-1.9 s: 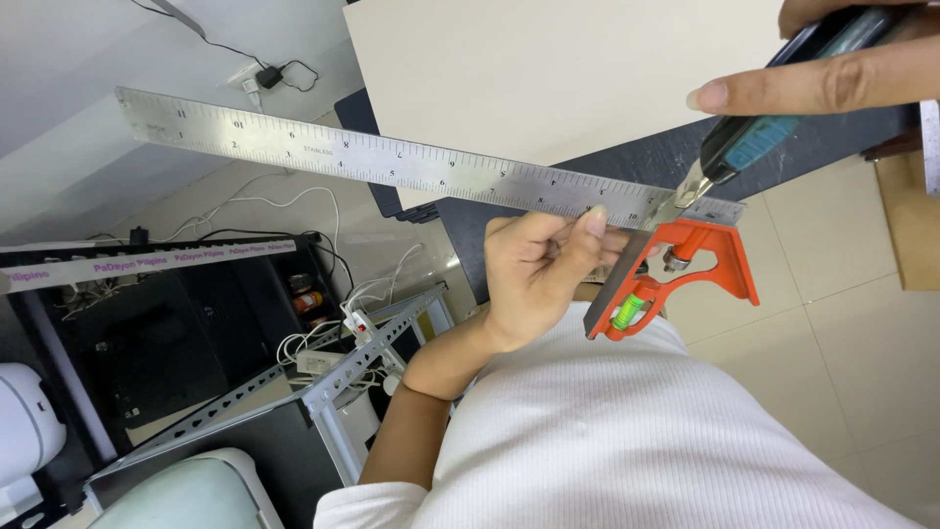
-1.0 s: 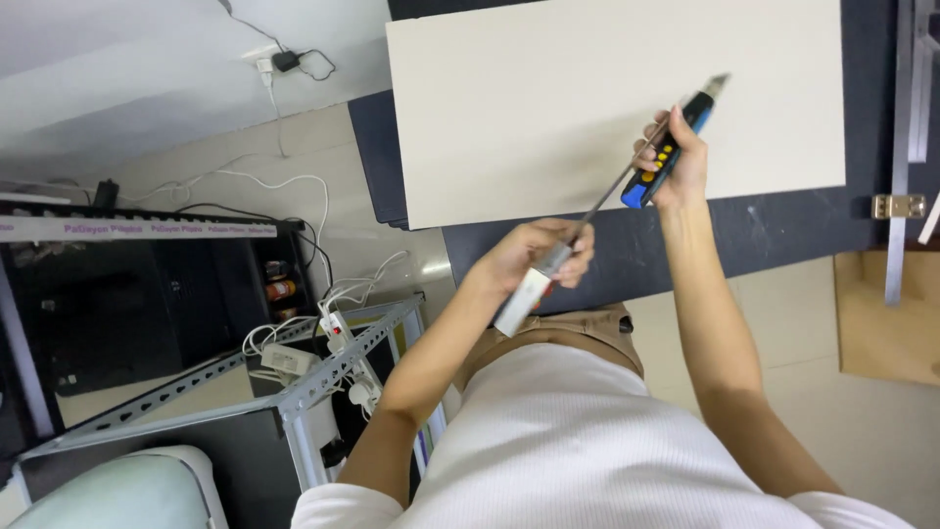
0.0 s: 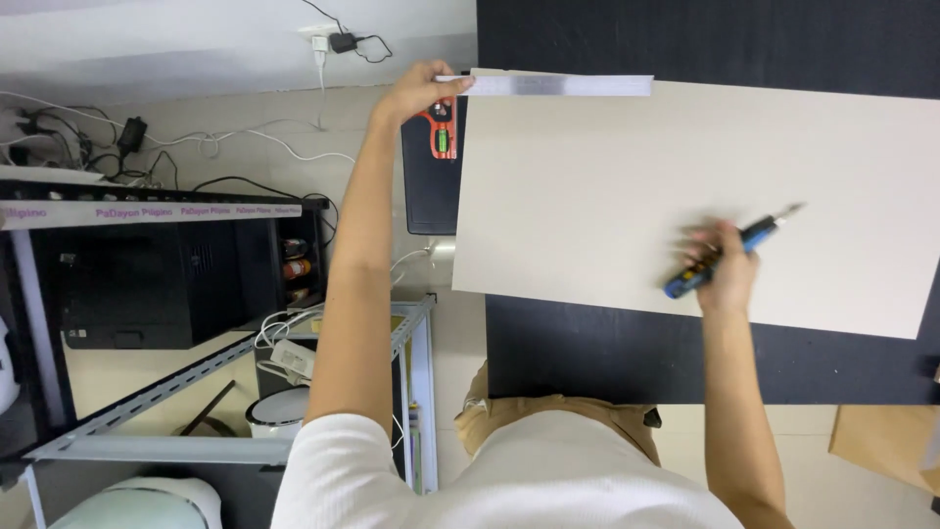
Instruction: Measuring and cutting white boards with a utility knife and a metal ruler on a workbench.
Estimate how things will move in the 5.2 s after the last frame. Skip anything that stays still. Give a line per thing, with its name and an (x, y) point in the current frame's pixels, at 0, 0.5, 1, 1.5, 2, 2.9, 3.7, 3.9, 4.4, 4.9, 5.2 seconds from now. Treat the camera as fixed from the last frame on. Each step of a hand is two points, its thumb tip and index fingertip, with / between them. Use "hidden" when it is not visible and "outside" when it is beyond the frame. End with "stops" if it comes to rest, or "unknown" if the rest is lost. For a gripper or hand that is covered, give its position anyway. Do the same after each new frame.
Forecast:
combination square with orange head: (517, 87) (526, 107) (506, 156) (511, 156) (510, 155) (520, 230) (528, 316) (528, 317) (527, 317) (524, 318) (524, 341)
blue and black utility knife: (730, 251) (801, 249) (784, 242) (681, 215) (643, 169) (717, 322) (712, 330) (677, 352) (656, 354) (701, 372) (730, 336)
white board: (698, 203) (702, 207) (682, 224) (679, 227) (679, 227) (685, 231) (689, 280) (689, 280) (689, 280) (689, 280) (674, 258)
left hand: (470, 79)/(450, 91) (480, 107)/(461, 104) (466, 162)/(455, 156) (471, 160)/(444, 159) (469, 161)/(450, 161) (478, 241)/(454, 216) (490, 328)/(470, 296) (491, 330)/(471, 299) (490, 328)/(472, 313) (488, 331)/(474, 320) (489, 356)/(477, 339)
right hand: (720, 221)/(717, 230) (791, 253)/(825, 231) (774, 245)/(806, 227) (690, 198)/(678, 199) (647, 191)/(656, 147) (706, 324)/(738, 294) (705, 342)/(733, 314) (677, 371)/(689, 338) (664, 385)/(660, 342) (685, 381)/(692, 356) (707, 323)/(711, 319)

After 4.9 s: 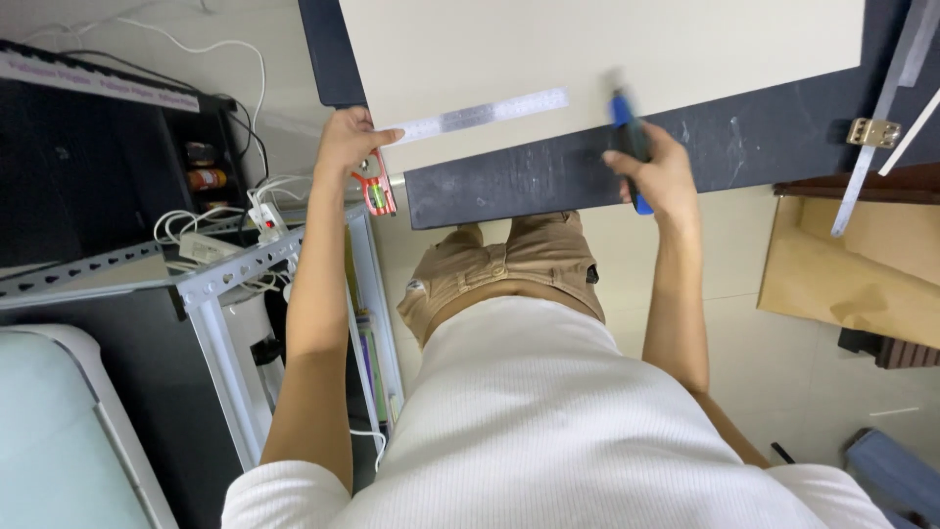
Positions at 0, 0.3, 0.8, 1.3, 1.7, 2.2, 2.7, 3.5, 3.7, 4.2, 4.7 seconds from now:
combination square with orange head: (444, 122) (443, 136) (422, 138) (389, 56) (390, 43) outside outside outside outside (443, 170) (444, 183)
blue and black utility knife: (630, 144) (662, 131) outside outside outside outside outside (559, 6) (569, 17) (613, 186) (575, 198)
white board: (605, 15) outside outside (657, 44) (607, 67) (609, 65) (608, 77) stops
left hand: (404, 139)/(388, 131) (403, 153)/(390, 142) (377, 165)/(375, 162) (338, 82)/(324, 84) (343, 56)/(331, 57) outside outside outside outside (400, 174)/(359, 125) (397, 184)/(364, 138)
right hand: (615, 155)/(621, 130) (639, 121)/(643, 118) outside outside outside (643, 15)/outside (615, 25)/outside (572, 58)/outside (576, 48)/outside (605, 212)/(622, 171) (580, 242)/(574, 192)

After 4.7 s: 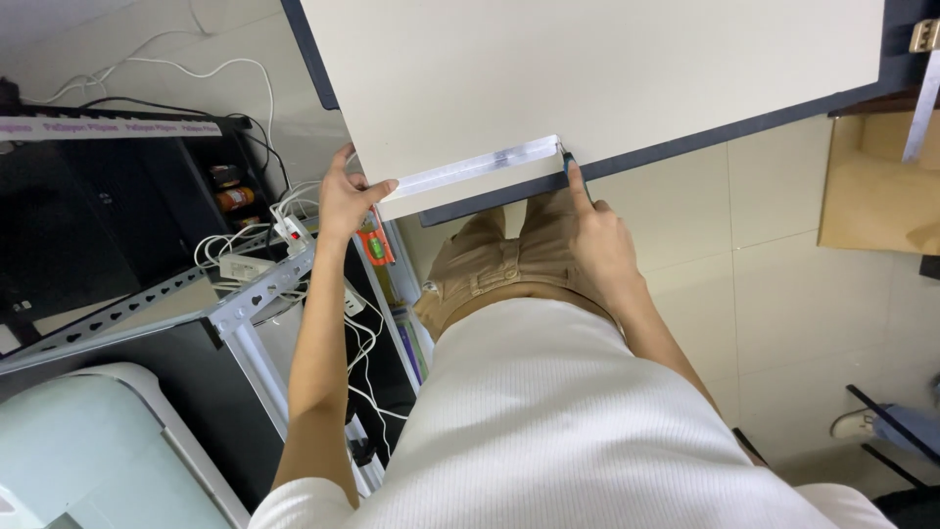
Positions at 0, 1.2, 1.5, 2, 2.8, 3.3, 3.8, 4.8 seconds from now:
combination square with orange head: (439, 176) (403, 44) outside (393, 57) (441, 30) (447, 23) (439, 21) (359, 81)
blue and black utility knife: (573, 173) outside outside outside outside outside outside outside
white board: (599, 37) outside outside outside outside outside outside hidden
white board: hidden outside outside outside outside outside outside (641, 34)
left hand: (392, 186)/(353, 145) (354, 47)/(328, 56) outside (383, 72)/(361, 65) (422, 65)/(398, 62) (428, 63)/(400, 60) (415, 70)/(396, 64) (318, 110)/(301, 87)
right hand: (584, 218)/(570, 168) outside outside outside outside outside outside outside

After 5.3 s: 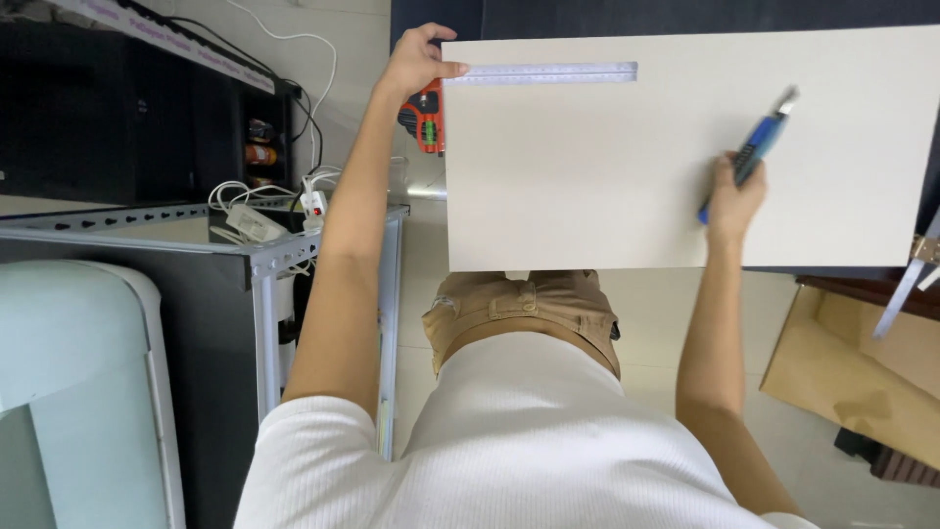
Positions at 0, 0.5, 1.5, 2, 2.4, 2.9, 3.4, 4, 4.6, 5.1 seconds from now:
combination square with orange head: (508, 75) (508, 71) (495, 152) (492, 212) (494, 213) (492, 213) (496, 213) (485, 224) (483, 219) (441, 172)
blue and black utility knife: (749, 156) (639, 102) (685, 154) (655, 190) (618, 248) (678, 275) (689, 278) (659, 292) (816, 281) (737, 134)
white board: (687, 154) (676, 158) (669, 143) (676, 157) (676, 157) (676, 157) (665, 157) (668, 168) (751, 166) (707, 156)
left hand: (467, 71)/(456, 39) (465, 68)/(425, 66) (458, 141)/(418, 88) (453, 204)/(424, 154) (452, 205)/(425, 159) (454, 208)/(437, 179) (460, 207)/(451, 181) (456, 211)/(448, 181) (438, 210)/(439, 170) (387, 177)/(381, 149)
right hand: (726, 157)/(730, 153) (643, 134)/(652, 85) (633, 184)/(711, 144) (646, 211)/(679, 179) (616, 281)/(622, 242) (661, 281)/(678, 264) (677, 261)/(681, 265) (652, 274)/(651, 276) (774, 228)/(819, 250) unknown

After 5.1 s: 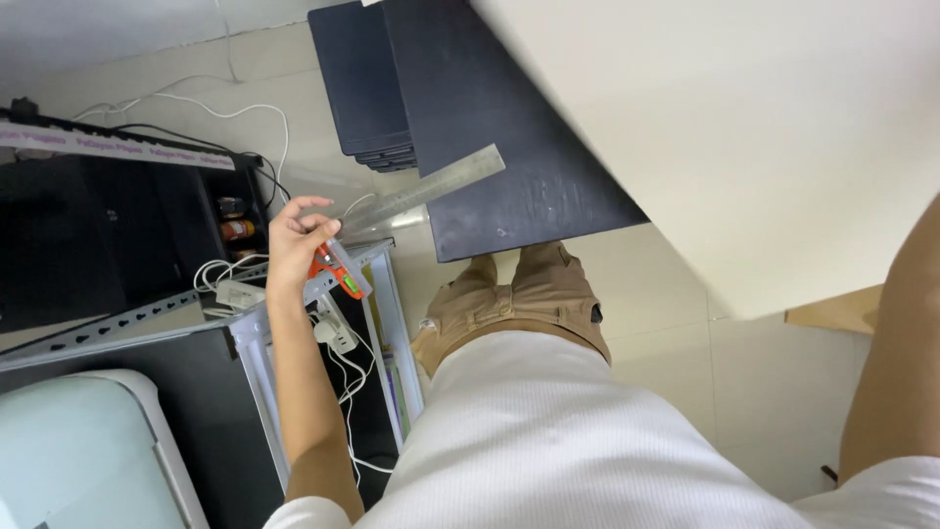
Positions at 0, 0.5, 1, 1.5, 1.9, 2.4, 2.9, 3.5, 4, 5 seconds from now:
combination square with orange head: (391, 204) (401, 143) (429, 84) (429, 83) (425, 87) (409, 81) (386, 79) (454, 234) (453, 234) (447, 240)
blue and black utility knife: (654, 91) outside (647, 47) (555, 88) (552, 99) (710, 191) (712, 142) (703, 143) (573, 230) (849, 114)
white board: (633, 119) (602, 120) (597, 127) (596, 131) (596, 131) (585, 121) (593, 115) (567, 136) (590, 129) (591, 105)
left hand: (340, 223)/(329, 199) (355, 155)/(344, 142) (387, 87)/(370, 58) (386, 85)/(369, 70) (386, 86)/(362, 68) (368, 84)/(343, 63) (364, 80)/(342, 82) (414, 235)/(377, 200) (415, 237)/(399, 221) (411, 239)/(397, 213)

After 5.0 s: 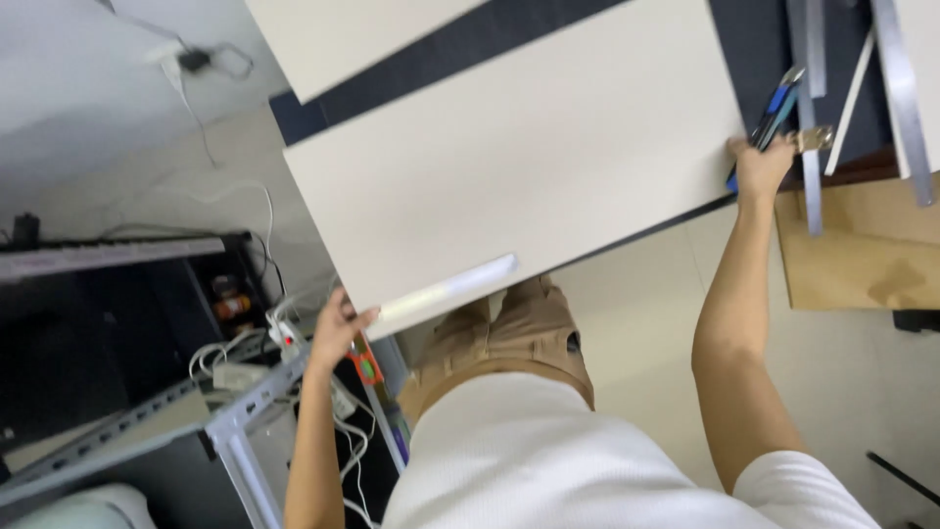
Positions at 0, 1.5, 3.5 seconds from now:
combination square with orange head: (411, 304) hidden (423, 154)
blue and black utility knife: (768, 126) outside outside
white board: (521, 159) outside outside
white board: (922, 73) outside outside
right hand: (735, 139)/(751, 132) outside outside

